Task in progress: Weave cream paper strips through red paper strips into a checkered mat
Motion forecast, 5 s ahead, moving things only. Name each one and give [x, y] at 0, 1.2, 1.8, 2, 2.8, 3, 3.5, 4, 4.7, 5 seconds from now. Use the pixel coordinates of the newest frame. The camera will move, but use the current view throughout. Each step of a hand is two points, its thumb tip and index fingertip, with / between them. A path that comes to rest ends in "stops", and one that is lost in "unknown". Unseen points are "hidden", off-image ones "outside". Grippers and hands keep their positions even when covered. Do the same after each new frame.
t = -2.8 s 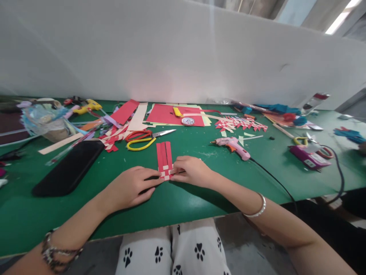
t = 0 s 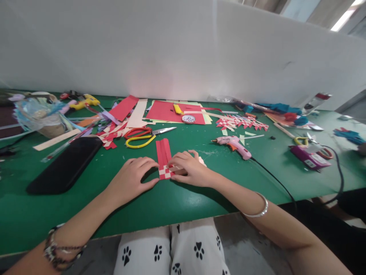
left hand: [159, 178]/[159, 169] [160, 179]/[158, 175] [162, 180]/[163, 170] [162, 179]/[162, 174] [162, 179]/[161, 174] [162, 179]/[162, 176] [163, 178]/[163, 175] stops

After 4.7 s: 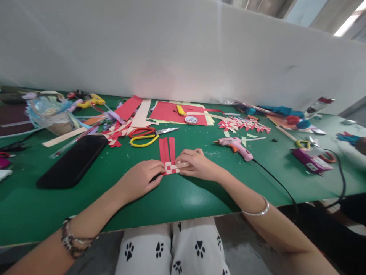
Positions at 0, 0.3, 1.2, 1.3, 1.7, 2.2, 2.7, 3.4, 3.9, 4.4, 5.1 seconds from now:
left hand: [162, 175]/[167, 175] [162, 178]/[168, 174] [165, 181]/[175, 171] [166, 183]/[174, 171] [167, 186]/[175, 172] [166, 184]/[174, 173] [167, 186]/[174, 172] [174, 172]/[173, 167] [175, 172]/[174, 166] [176, 171]/[176, 164] [177, 170]/[175, 164]
right hand: [179, 173]/[177, 165] [177, 173]/[174, 165] [176, 175]/[171, 163] [176, 176]/[171, 162] [176, 176]/[171, 164] [175, 176]/[169, 159] [181, 171]/[176, 161] [181, 158]/[178, 162] [192, 160]/[189, 157] [192, 154]/[185, 156] [186, 166]/[188, 166]

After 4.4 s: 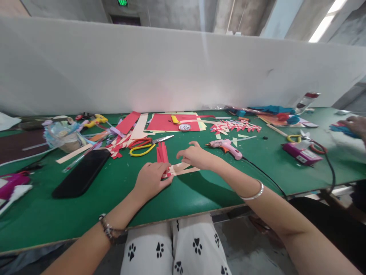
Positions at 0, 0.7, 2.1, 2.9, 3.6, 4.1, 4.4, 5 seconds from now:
pink hot glue gun: [226, 147] [226, 147] [226, 147] [229, 141] [189, 153] [187, 154] [187, 153] [193, 152]
left hand: [171, 175]/[171, 168] [172, 174]/[170, 168] [163, 166]/[162, 172] [158, 161]/[160, 173] stops
right hand: [184, 158]/[179, 160] [180, 170]/[182, 169] [170, 157]/[172, 161] [236, 147]/[236, 148] [193, 164]/[202, 157] [194, 163]/[200, 157] [195, 163]/[200, 157] [202, 161]/[207, 156]

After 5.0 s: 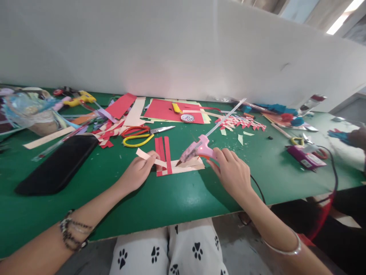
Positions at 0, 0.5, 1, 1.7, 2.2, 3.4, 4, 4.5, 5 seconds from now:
pink hot glue gun: [200, 148] [208, 148] [217, 149] [227, 149] [233, 148] [239, 148] stops
left hand: [156, 154]/[159, 168] [157, 155]/[159, 168] [157, 155]/[159, 169] [157, 154]/[159, 168] [157, 155]/[158, 168] [165, 182]/[168, 174] [166, 186]/[169, 175] stops
right hand: [208, 159]/[214, 154] [216, 160]/[222, 156] [224, 160]/[230, 155] [234, 161]/[239, 156] [238, 160]/[244, 155] [194, 155]/[190, 154] [197, 160]/[194, 161] stops

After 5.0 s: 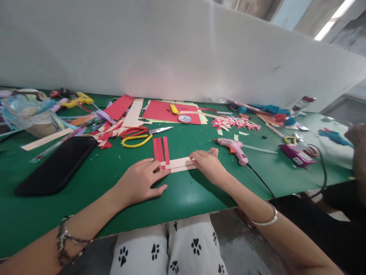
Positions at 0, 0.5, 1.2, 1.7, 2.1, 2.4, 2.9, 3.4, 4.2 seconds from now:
left hand: [166, 184]/[169, 173] [166, 184]/[168, 173] [166, 184]/[167, 174] [165, 184]/[168, 174] [166, 184]/[168, 173] [165, 183]/[168, 174] [164, 183]/[167, 174] [165, 172]/[155, 161] [158, 165]/[151, 154]
right hand: [196, 159]/[193, 162] [196, 158]/[193, 161] [173, 172]/[170, 166] [180, 172]/[178, 170] [190, 169]/[187, 168] [195, 167]/[193, 166] [205, 162]/[204, 164] [191, 171]/[186, 159] [170, 146]/[153, 152]

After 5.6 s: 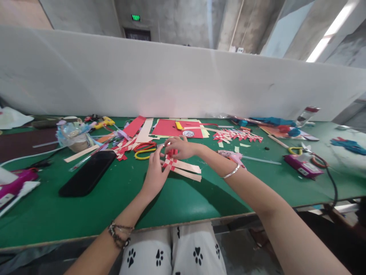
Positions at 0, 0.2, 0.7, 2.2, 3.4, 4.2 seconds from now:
red and cream woven paper mat: [174, 163] [176, 157] [170, 146] [180, 142] [179, 147] [173, 157]
left hand: [168, 164]/[164, 146] [169, 157]/[164, 139] [170, 139]/[167, 142] [171, 142]/[169, 147] [170, 145]/[168, 149] [161, 158]/[159, 162]
right hand: [173, 157]/[167, 158] [175, 150]/[172, 151] [173, 135]/[172, 135] [180, 144]/[178, 148] unknown

